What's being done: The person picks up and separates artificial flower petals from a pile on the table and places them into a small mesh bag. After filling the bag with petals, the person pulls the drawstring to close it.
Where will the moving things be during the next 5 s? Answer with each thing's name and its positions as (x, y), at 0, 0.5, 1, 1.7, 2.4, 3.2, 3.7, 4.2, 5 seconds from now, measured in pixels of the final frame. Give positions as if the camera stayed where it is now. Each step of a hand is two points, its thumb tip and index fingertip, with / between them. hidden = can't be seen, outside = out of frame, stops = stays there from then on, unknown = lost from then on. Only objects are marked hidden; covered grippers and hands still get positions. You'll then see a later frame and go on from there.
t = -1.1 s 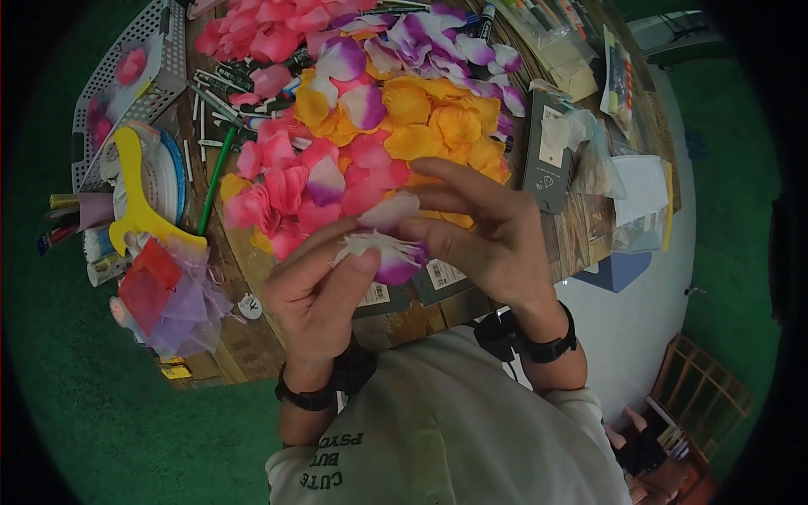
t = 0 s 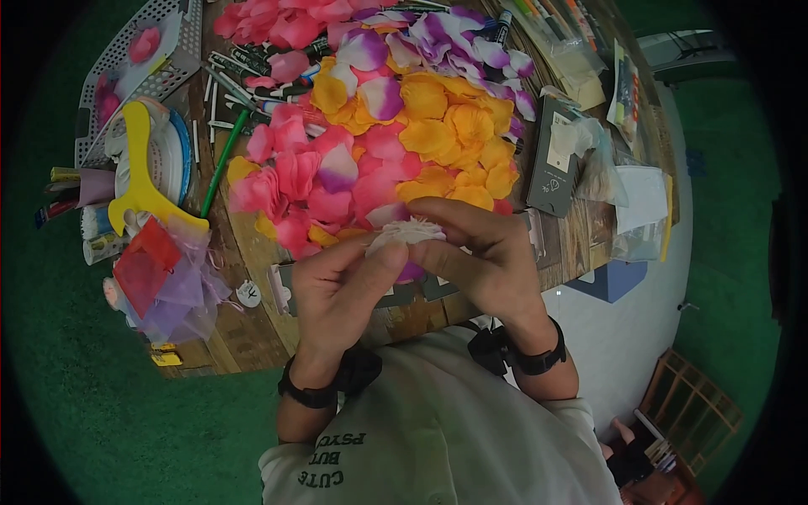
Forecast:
stack of purple-and-white petals: (407, 245) (388, 248) (315, 252) (333, 230) (356, 244) (380, 233) (384, 237) (410, 242) (396, 266)
purple-and-white petal: (337, 167) (337, 167) (337, 167) (352, 238) hidden hidden hidden hidden hidden
purple-and-white petal: (515, 128) (515, 128) (515, 128) (515, 128) (515, 128) (515, 128) (515, 126) (475, 163) (381, 228)
left hand: (395, 256)/(400, 230) (379, 262)/(382, 237) (298, 261)/(302, 243) (317, 243)/(326, 227) (358, 261)/(363, 230) (354, 243)/(355, 218) (363, 250)/(359, 223) (387, 262)/(390, 232) (383, 275)/(391, 249)
right hand: (424, 253)/(417, 214) (407, 246)/(409, 216) (351, 178)/(366, 164) (368, 241)/(370, 201) (378, 241)/(372, 219) (468, 188)/(472, 171) (534, 148)/(528, 119) (522, 195)/(507, 150) (422, 245)/(408, 204)

